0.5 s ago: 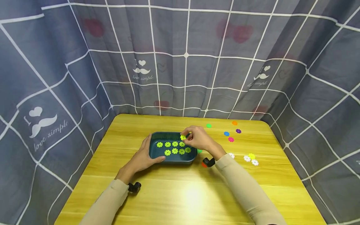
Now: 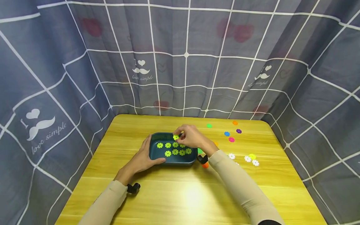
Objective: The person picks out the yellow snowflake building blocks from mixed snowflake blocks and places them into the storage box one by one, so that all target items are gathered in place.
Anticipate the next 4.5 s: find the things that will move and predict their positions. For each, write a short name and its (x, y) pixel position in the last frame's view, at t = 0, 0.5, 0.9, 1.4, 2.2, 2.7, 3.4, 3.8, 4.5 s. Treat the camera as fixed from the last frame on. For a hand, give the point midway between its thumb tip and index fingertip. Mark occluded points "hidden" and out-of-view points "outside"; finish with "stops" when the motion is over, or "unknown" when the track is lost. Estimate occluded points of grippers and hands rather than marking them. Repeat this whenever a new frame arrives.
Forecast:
yellow snowflake block: (175, 137) (169, 138) (164, 142) (159, 145) (156, 148) (156, 153) stops
right hand: (173, 139) (166, 141) (161, 144) (157, 147) (152, 150) (152, 150) (155, 149) (158, 148) (167, 147)

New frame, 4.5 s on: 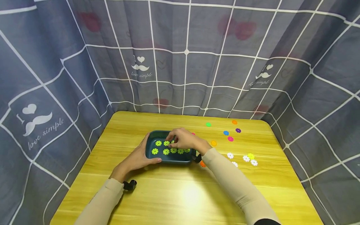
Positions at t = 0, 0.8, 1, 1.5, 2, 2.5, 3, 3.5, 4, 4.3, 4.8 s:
yellow snowflake block: (251, 156) (251, 156) (251, 156) (251, 156) (251, 156) (251, 156) (251, 156) (251, 156) (250, 154) (247, 151) (246, 149)
right hand: (166, 145) (182, 144) (188, 145) (201, 147) (212, 149) (224, 151) (238, 151) (249, 151) (251, 152) (248, 149) (245, 150)

